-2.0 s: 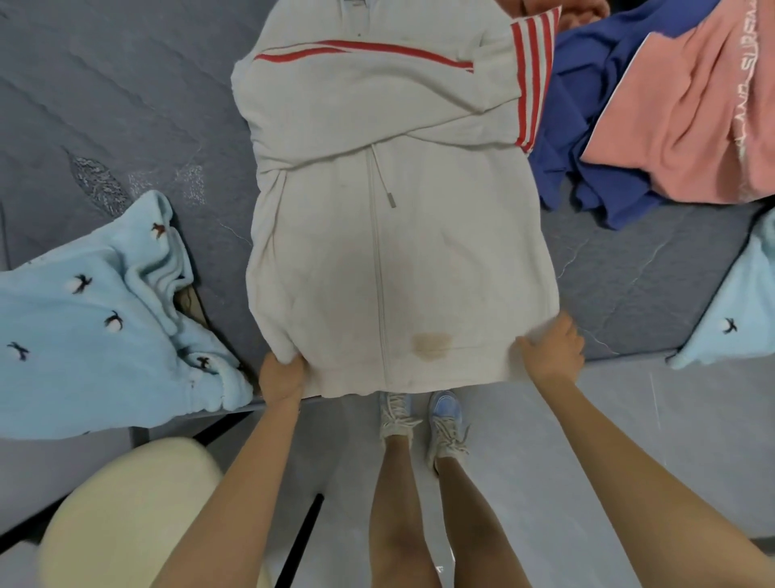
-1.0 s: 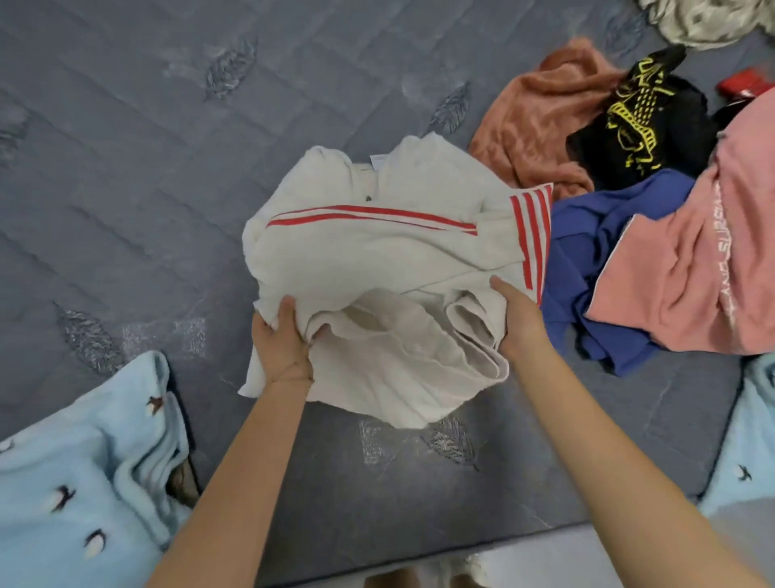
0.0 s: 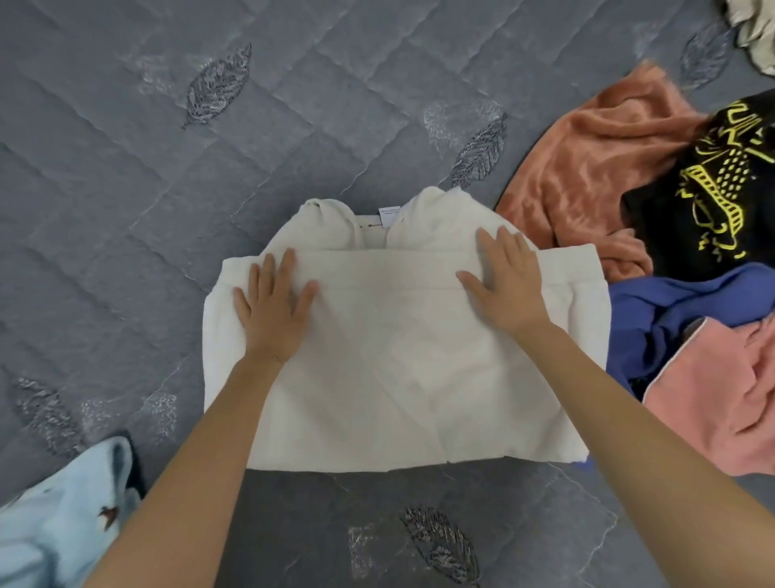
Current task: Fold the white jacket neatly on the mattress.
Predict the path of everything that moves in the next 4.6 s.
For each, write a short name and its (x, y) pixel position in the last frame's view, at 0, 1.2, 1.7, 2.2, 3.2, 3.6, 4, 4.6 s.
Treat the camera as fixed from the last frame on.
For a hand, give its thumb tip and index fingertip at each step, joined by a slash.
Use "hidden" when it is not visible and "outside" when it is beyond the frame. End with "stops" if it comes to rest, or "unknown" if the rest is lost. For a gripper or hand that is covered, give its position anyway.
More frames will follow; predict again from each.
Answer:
white jacket with red stripes: (406, 346) (414, 362) (413, 360) (413, 346) (408, 330) (406, 331) (410, 321) (414, 366)
left hand: (311, 282)/(287, 251) (324, 246)/(308, 275) (306, 269)/(317, 283) (307, 205)/(317, 201) (327, 164)/(336, 158) (359, 174)/(354, 179) (364, 114)/(361, 108) (385, 404)/(384, 384)
right hand: (460, 271)/(483, 233) (442, 257)/(463, 253) (457, 241)/(464, 262) (471, 187)/(472, 210) (455, 193)/(465, 175) (442, 190)/(455, 172) (457, 151)/(459, 131) (484, 345)/(462, 328)

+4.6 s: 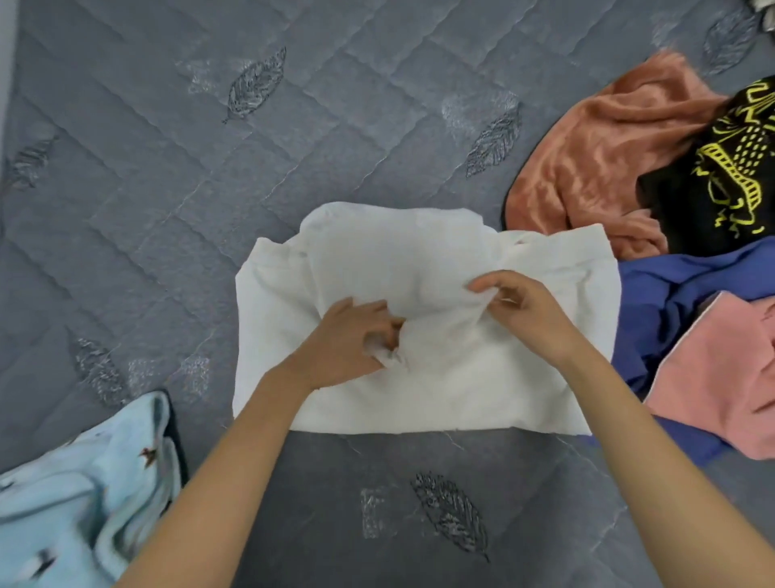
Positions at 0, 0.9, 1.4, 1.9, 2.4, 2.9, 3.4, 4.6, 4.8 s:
white jacket with red stripes: (424, 327) (423, 333) (387, 335) (299, 320) (296, 332) (296, 335) (308, 328) (355, 380) (356, 380)
left hand: (395, 362)/(395, 345) (457, 361)/(439, 310) (398, 366)/(411, 357) (171, 331)/(228, 314) (289, 340)/(255, 310) (203, 374)/(210, 373) (318, 362)/(291, 327) (255, 380)/(255, 398) (275, 396)/(265, 406)
right hand: (491, 311)/(469, 292) (550, 346)/(578, 331) (484, 303)/(491, 321) (233, 327)/(224, 317) (343, 296)/(348, 260) (295, 283)/(290, 248) (299, 264)/(299, 231) (426, 362)/(445, 354) (412, 360)/(448, 335)

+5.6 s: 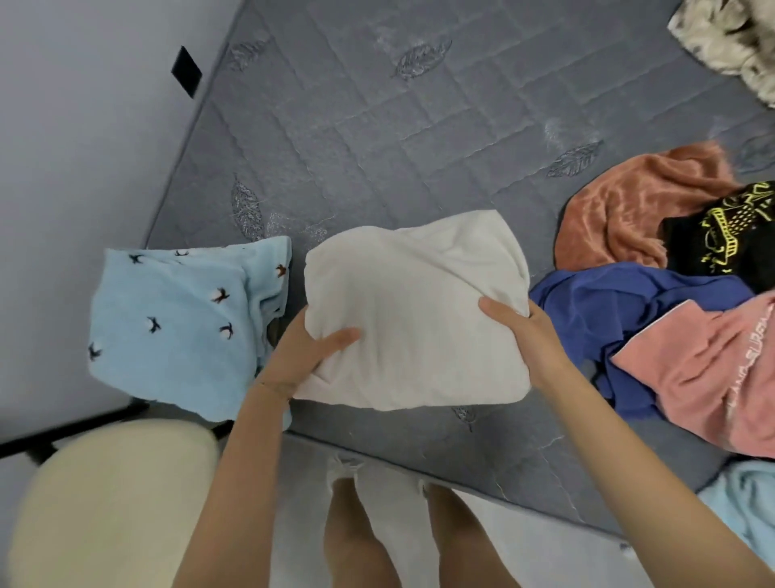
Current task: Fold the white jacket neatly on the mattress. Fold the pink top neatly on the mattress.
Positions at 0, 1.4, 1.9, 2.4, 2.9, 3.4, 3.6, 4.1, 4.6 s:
white jacket with red stripes: (415, 315) (203, 315) (201, 316) (175, 307) stops
left hand: (361, 328)/(343, 299) (100, 307)/(90, 318) (101, 306)/(93, 297) (113, 328)/(108, 281) (303, 385)/(297, 311) (673, 520)/(663, 435) (719, 503)/(716, 425) outside/(765, 377) (750, 402)/(726, 353)
right hand: (481, 304)/(481, 293) (218, 324)/(241, 317) (214, 326)/(248, 319) (212, 356)/(251, 305) (375, 439)/(436, 374) outside outside outside outside

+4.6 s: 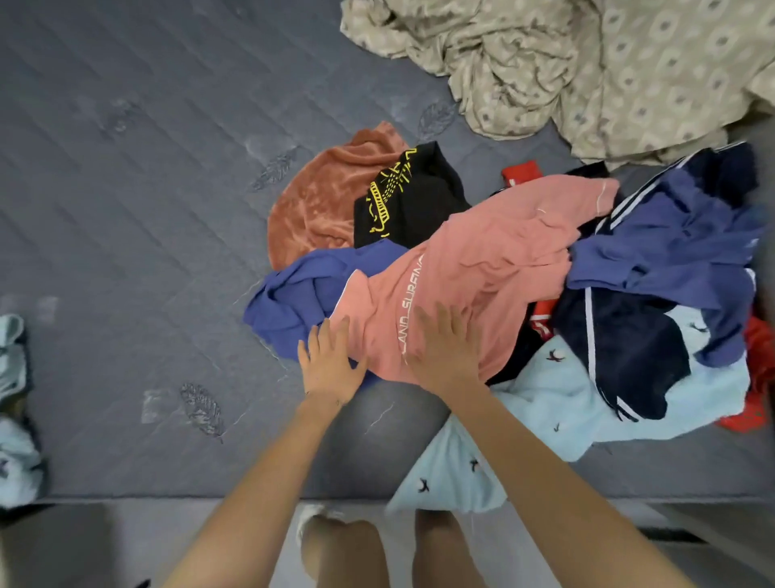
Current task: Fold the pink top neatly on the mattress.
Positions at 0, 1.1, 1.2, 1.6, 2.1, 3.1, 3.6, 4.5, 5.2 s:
pink top with white piping: (466, 281) (431, 301) (410, 293) (221, 268) outside outside (165, 335) (171, 337) (85, 296)
left hand: (364, 352)/(340, 315) (317, 324)/(314, 349) (279, 305)/(279, 334) outside unknown
right hand: (407, 348)/(419, 303) (377, 264)/(398, 274) (356, 239)/(380, 249) outside/(76, 174) unknown

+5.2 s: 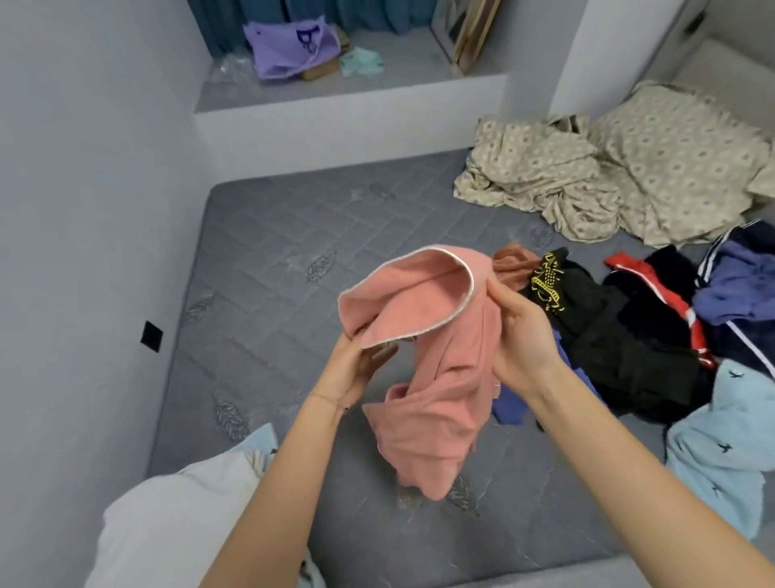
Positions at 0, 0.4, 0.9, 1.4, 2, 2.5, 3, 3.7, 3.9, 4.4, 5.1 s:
pink top with white piping: (434, 364) (447, 378) (421, 421) (414, 407) (414, 411) (414, 420) (419, 430) (423, 422) (425, 412) (423, 413) (408, 407)
left hand: (383, 331)/(387, 320) (347, 295)/(354, 282) (381, 335)/(387, 336) (367, 325)/(379, 318) (364, 362)/(376, 363) (325, 346)/(369, 369) (346, 378)/(354, 384) (403, 319)/(412, 324) (395, 304)/(405, 309) (402, 308)/(409, 326) (373, 304)/(385, 318)
right hand: (480, 275)/(449, 270) (517, 270)/(508, 281) (518, 325)/(504, 331) (462, 371)/(460, 370) (462, 323)/(448, 327) (467, 343)/(472, 341) (451, 335)/(445, 338) (455, 356)/(450, 373) (469, 368)/(453, 377) (433, 390)/(430, 335) (427, 343)/(432, 355)

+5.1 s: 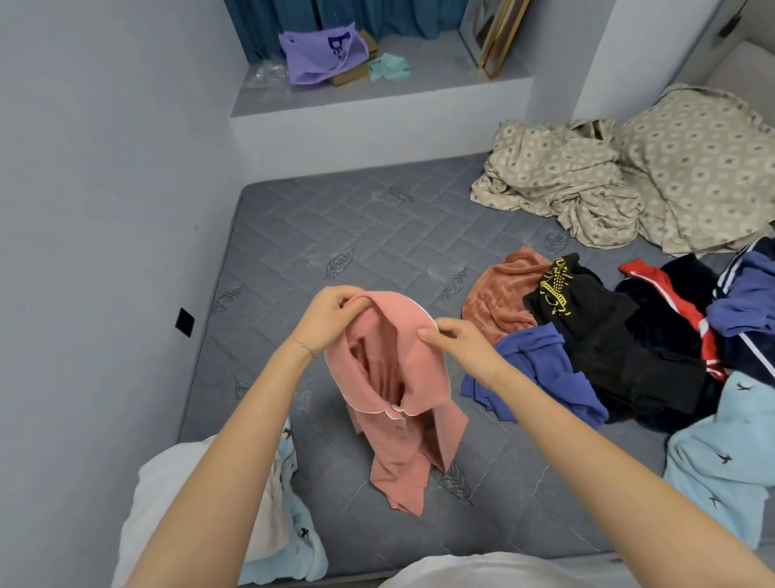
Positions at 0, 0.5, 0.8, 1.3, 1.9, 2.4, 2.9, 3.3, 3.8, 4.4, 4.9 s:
pink top with white piping: (395, 390) (418, 376) (427, 366) (431, 350) (415, 369) (474, 470) (504, 551) (505, 523) (491, 484) (427, 476) (413, 480)
left hand: (369, 299)/(378, 311) (364, 352)/(394, 365) (403, 377)/(410, 361) (401, 360)/(406, 343) (352, 318)/(347, 327) (355, 369)/(367, 361) (404, 412)/(425, 405) (416, 422)/(435, 406) (393, 390)/(397, 416) (352, 379)/(348, 397) (336, 376)/(339, 390)
right hand: (415, 335)/(420, 347) (443, 292)/(430, 296) (465, 278)/(449, 278) (474, 274)/(458, 275) (501, 284)/(499, 309) (584, 439)/(581, 362) (605, 461)/(624, 451) (622, 411)/(611, 407) (591, 373)/(607, 370) (502, 404)/(513, 361) (464, 408)/(468, 394)

